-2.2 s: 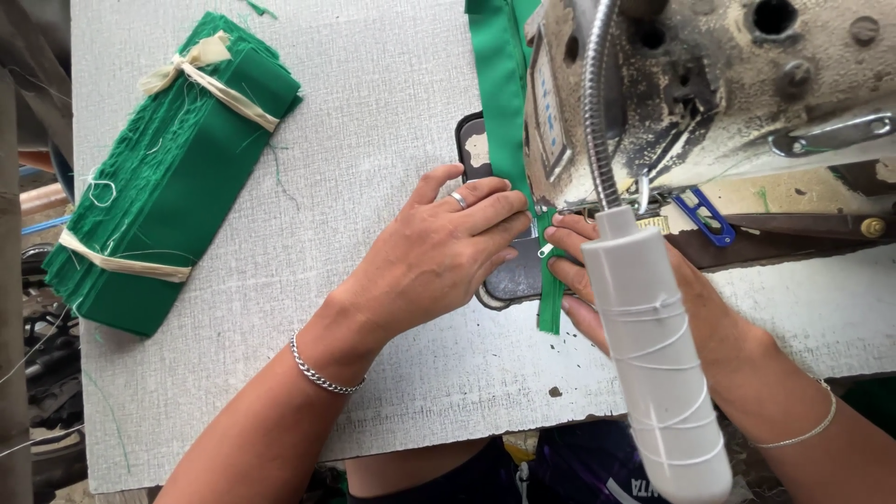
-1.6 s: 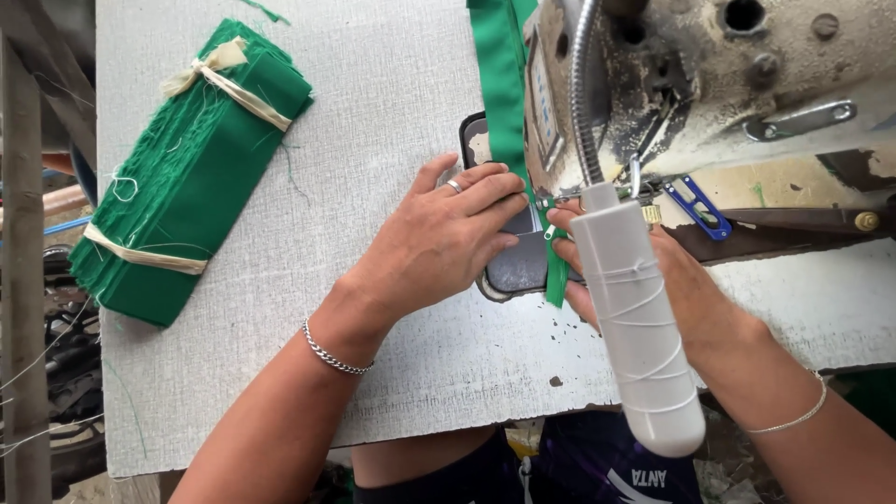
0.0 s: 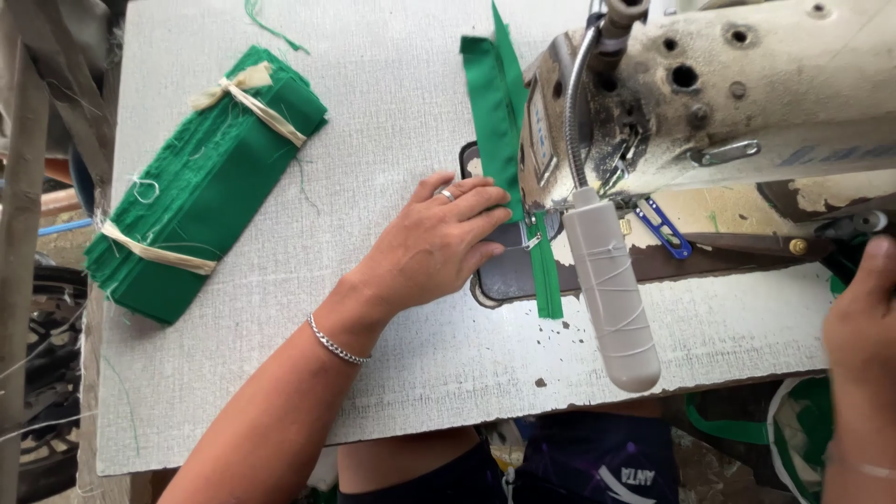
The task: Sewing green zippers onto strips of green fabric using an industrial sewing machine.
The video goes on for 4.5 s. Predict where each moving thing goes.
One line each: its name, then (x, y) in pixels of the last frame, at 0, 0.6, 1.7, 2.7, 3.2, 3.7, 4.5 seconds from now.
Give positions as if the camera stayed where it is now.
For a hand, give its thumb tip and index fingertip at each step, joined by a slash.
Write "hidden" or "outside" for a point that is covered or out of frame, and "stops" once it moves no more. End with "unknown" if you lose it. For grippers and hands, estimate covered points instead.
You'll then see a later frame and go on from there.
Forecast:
green fabric strip with zipper: (501, 147) (420, 233) (408, 230) (410, 230) (413, 224) (399, 214) (367, 289)
blue thread snips: (662, 230) (662, 230) hidden hidden hidden hidden (520, 261)
left hand: (502, 249)/(507, 221) (535, 295)/(519, 241) (508, 285)/(516, 248) (519, 290)/(518, 260) (520, 278)/(521, 249) (509, 266)/(510, 218) (480, 280)/(463, 235)

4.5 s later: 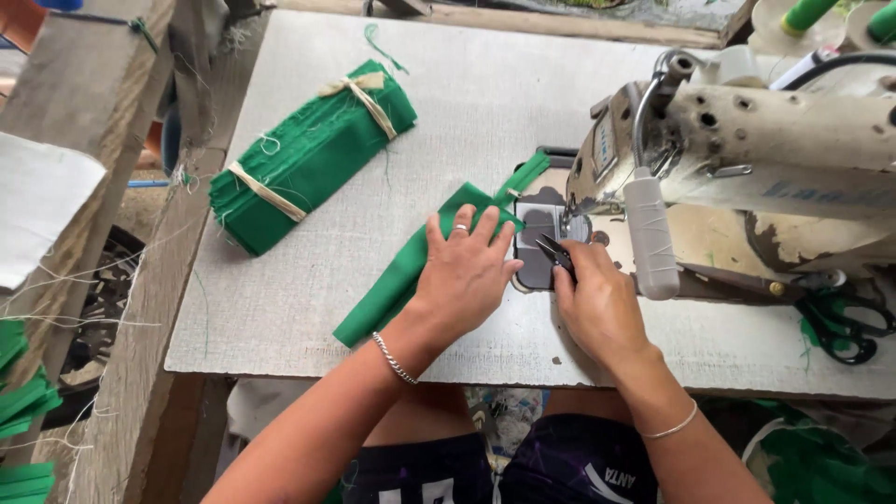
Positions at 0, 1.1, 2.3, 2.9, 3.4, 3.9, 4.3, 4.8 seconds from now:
green fabric strip with zipper: (423, 259) (336, 261) (353, 264) (389, 273) (447, 271) (471, 291) (469, 293) (474, 282)
blue thread snips: (556, 255) hidden (642, 279) (679, 299) stops
small white label: hidden hidden hidden hidden (552, 293) (583, 302) (580, 301) hidden
left hand: (519, 267)/(509, 230) (430, 232)/(410, 193) (416, 251)/(450, 253) (426, 292)/(446, 292) (522, 328)/(517, 303) (563, 329)/(550, 305) (564, 320)/(567, 296) (562, 317)/(570, 299)
right hand: (558, 269)/(562, 246) outside (632, 292)/(647, 267) (492, 310)/(492, 296) (556, 301)/(558, 295) (569, 283)/(570, 262) (571, 280)/(566, 263) (581, 298)/(576, 283)

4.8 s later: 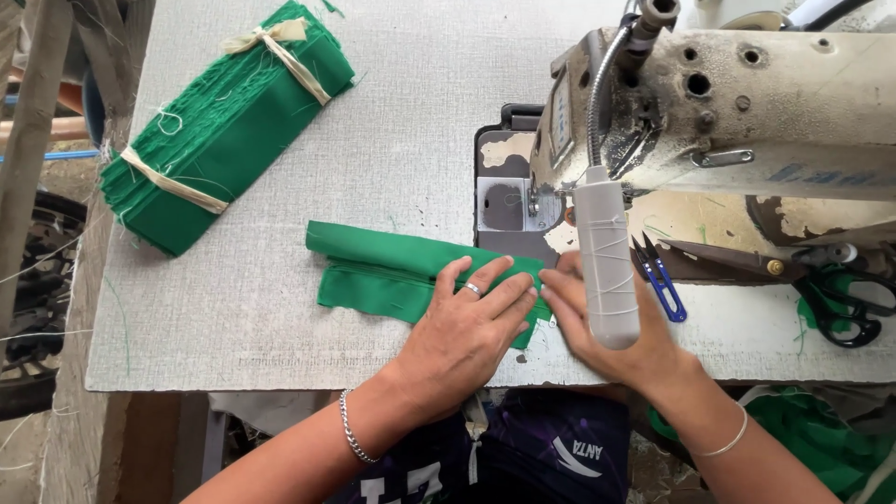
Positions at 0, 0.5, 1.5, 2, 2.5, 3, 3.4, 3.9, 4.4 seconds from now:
green fabric strip with zipper: (423, 277) (421, 281) (422, 282) (417, 243) stops
left hand: (523, 316)/(532, 295) (521, 311)/(526, 297) (508, 316)/(530, 297) (512, 273)/(526, 253) (511, 270)/(524, 247) (513, 280)/(519, 248) (522, 280)/(530, 242) (517, 284)/(517, 242) (497, 278)/(516, 244)
right hand: (546, 291)/(541, 274) (537, 269)/(545, 279) (557, 235)/(560, 224) (560, 227)/(557, 194) (548, 251)/(536, 232) (539, 258)/(532, 233) (574, 236)/(610, 259) (539, 245)/(539, 241) (542, 245)/(553, 231)

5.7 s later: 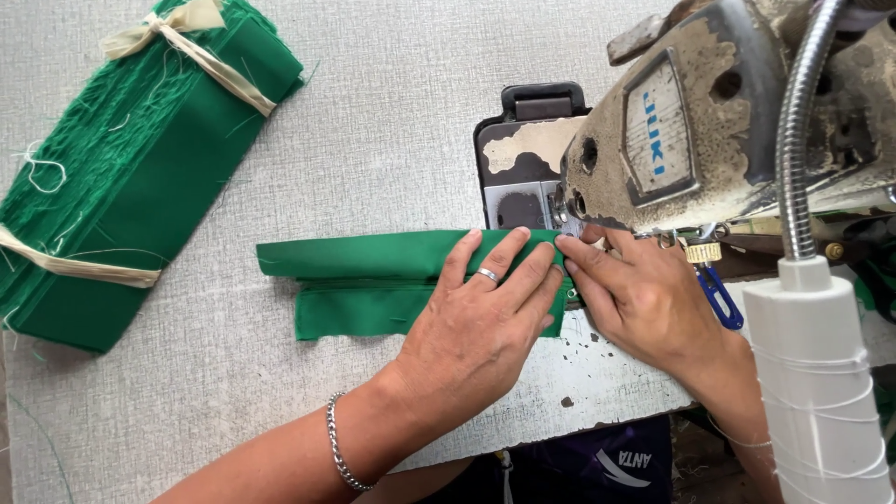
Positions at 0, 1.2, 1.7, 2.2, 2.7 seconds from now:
left hand: (549, 309)/(555, 269) (554, 290)/(560, 257) (553, 295)/(557, 259) (558, 316)/(557, 287) (556, 317)/(557, 266)
right hand: (577, 265)/(559, 241) (599, 254)/(564, 248) (598, 250)/(563, 245) (600, 272)/(572, 270) (603, 262)/(569, 263)

